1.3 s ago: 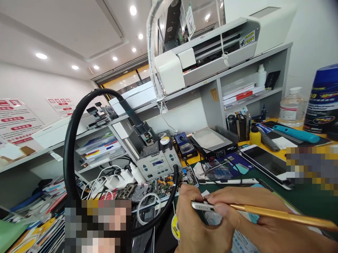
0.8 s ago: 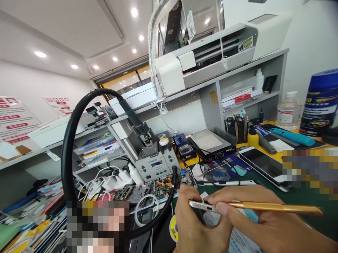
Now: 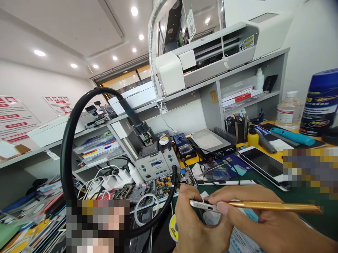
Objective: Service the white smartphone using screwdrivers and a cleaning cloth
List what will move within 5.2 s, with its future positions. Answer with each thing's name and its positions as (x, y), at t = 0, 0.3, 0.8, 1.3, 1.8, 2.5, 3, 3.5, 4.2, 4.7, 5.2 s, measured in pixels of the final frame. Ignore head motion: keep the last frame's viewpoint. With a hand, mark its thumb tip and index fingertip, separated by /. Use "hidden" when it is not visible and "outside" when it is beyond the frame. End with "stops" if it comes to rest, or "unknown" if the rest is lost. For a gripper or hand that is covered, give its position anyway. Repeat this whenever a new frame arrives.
white smartphone: (205, 207) (204, 219) (204, 220) (204, 219) (204, 211) (186, 196) (189, 197) (191, 199) (191, 198) (187, 196) (190, 179)
gold screwdriver: (267, 207) (276, 223) (276, 225) (276, 224) (282, 205) (236, 156) (236, 155) (277, 127) hidden hidden hidden
left hand: (215, 204)/(203, 206) (216, 209)/(203, 212) (217, 208)/(203, 213) (217, 208)/(204, 213) (210, 197)/(196, 203) (168, 168)/(173, 176) (171, 172)/(177, 186) (175, 171)/(181, 185) (176, 172)/(181, 185) (170, 171)/(177, 185) (170, 171)/(188, 175)
right hand: (224, 210)/(212, 200) (224, 227)/(212, 214) (225, 232)/(212, 221) (224, 225)/(212, 217) (226, 187)/(216, 182) (216, 160)/(213, 160) (218, 158)/(214, 159) (249, 131)/(248, 131) (225, 118)/(227, 116) (196, 178)/(194, 171) (200, 187)/(192, 182)

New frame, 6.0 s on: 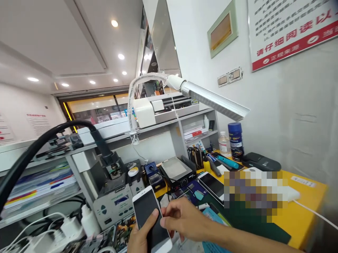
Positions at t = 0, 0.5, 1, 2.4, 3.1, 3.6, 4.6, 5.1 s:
white smartphone: (152, 221) (148, 229) (148, 230) (150, 233) (149, 231) stops
left hand: (160, 210)/(159, 209) (151, 206)/(159, 210) (148, 206)/(159, 207) (145, 207)/(159, 208) (144, 204)/(156, 207) (145, 205)/(160, 210) (142, 212)/(156, 212) (140, 213)/(154, 211)
right hand: (158, 223)/(162, 225) (160, 227)/(165, 243) (159, 227)/(161, 244) (159, 236)/(160, 247) (159, 235)/(161, 250) (160, 232)/(160, 244) (156, 227)/(157, 238) (156, 227)/(156, 239)

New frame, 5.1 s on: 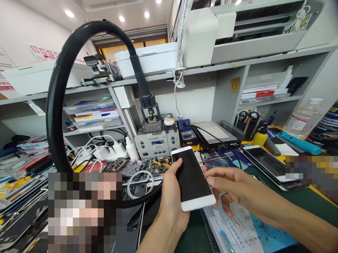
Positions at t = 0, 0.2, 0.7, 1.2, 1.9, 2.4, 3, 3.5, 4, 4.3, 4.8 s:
white smartphone: (192, 178) (190, 177) (190, 177) (189, 176) (188, 171) (183, 171) (171, 165) (188, 173) (188, 171) (193, 175) (198, 178)
white cleaning cloth: hidden hidden hidden hidden hidden (214, 186) (201, 188) (200, 171) (192, 160) (196, 154) (206, 180)
left hand: (182, 159)/(198, 162) (181, 158)/(197, 162) (181, 158)/(197, 163) (172, 155)/(193, 159) (190, 157)/(196, 158) (185, 157)/(189, 161) (160, 150)/(175, 146) (176, 155)/(194, 159) (186, 154)/(186, 156) (193, 155)/(197, 160) (204, 158)/(206, 162)
right hand: (206, 179)/(202, 188) (206, 183)/(197, 181) (204, 189)/(195, 180) (208, 199)/(196, 169) (202, 185)/(197, 166) (257, 126)/(241, 127) (199, 182)/(203, 183) (198, 163)/(200, 166) (191, 160)/(191, 162) (193, 157)/(193, 161) (200, 173)/(210, 178)

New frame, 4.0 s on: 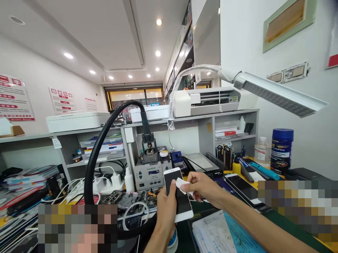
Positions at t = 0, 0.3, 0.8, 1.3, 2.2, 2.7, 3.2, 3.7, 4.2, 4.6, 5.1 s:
white smartphone: (178, 195) (183, 197) (186, 199) (194, 206) (198, 209) (195, 207) (196, 206) (195, 204) (163, 199) (166, 200) (169, 198)
white cleaning cloth: (182, 185) (185, 179) (192, 199) (201, 173) (200, 183) (196, 182) (205, 187) (203, 181) (212, 179) (187, 155) hidden
left hand: (176, 178)/(178, 182) (181, 178)/(186, 185) (188, 180)/(193, 186) (195, 188)/(199, 189) (201, 193)/(203, 195) (200, 194)/(201, 195) (203, 200)/(203, 197) (197, 195)/(189, 199) (160, 179)/(160, 178) (160, 178)/(158, 178) unknown
right hand: (181, 186)/(182, 188) (183, 182)/(183, 187) (187, 194)/(195, 198) (195, 174)/(197, 181) (195, 176)/(201, 183) (194, 178)/(195, 182) (196, 182)/(199, 188) (196, 173)/(197, 180) (201, 173)/(197, 174) (184, 156)/(185, 156) (180, 160)/(181, 160)

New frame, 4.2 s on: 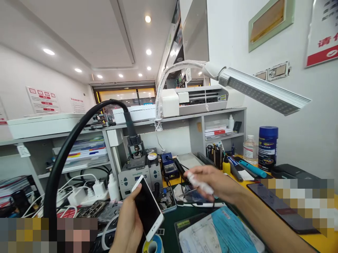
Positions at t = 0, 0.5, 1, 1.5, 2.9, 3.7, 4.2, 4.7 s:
white smartphone: (147, 208) (151, 209) (154, 206) (157, 203) (158, 207) (174, 220) (178, 219) (184, 221)
white cleaning cloth: (200, 183) (177, 156) hidden hidden (180, 153) (183, 221) (191, 217) (198, 214)
right hand: (188, 177)/(185, 178) (174, 157)/(175, 157) (170, 161)/(172, 161) (171, 162)/(173, 162) (174, 153)/(175, 153) (173, 218)/(183, 213) unknown

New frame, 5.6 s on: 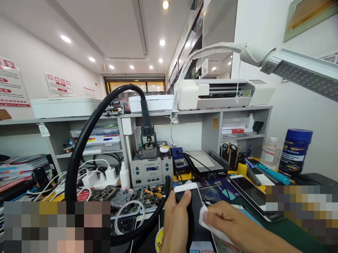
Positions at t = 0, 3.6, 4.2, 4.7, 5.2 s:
white smartphone: (193, 219) (217, 232) (191, 187) (193, 213) (216, 224)
white cleaning cloth: (210, 223) (226, 213) (220, 209) (219, 244) (225, 207)
left hand: (191, 188)/(188, 186) (209, 202)/(213, 210) (175, 181)/(179, 181) (185, 184)/(188, 184) (207, 200)/(196, 191)
right hand: (199, 208)/(221, 228) (215, 209)/(224, 228) (208, 201)/(209, 218) (213, 229)/outside (214, 189)/(218, 205)

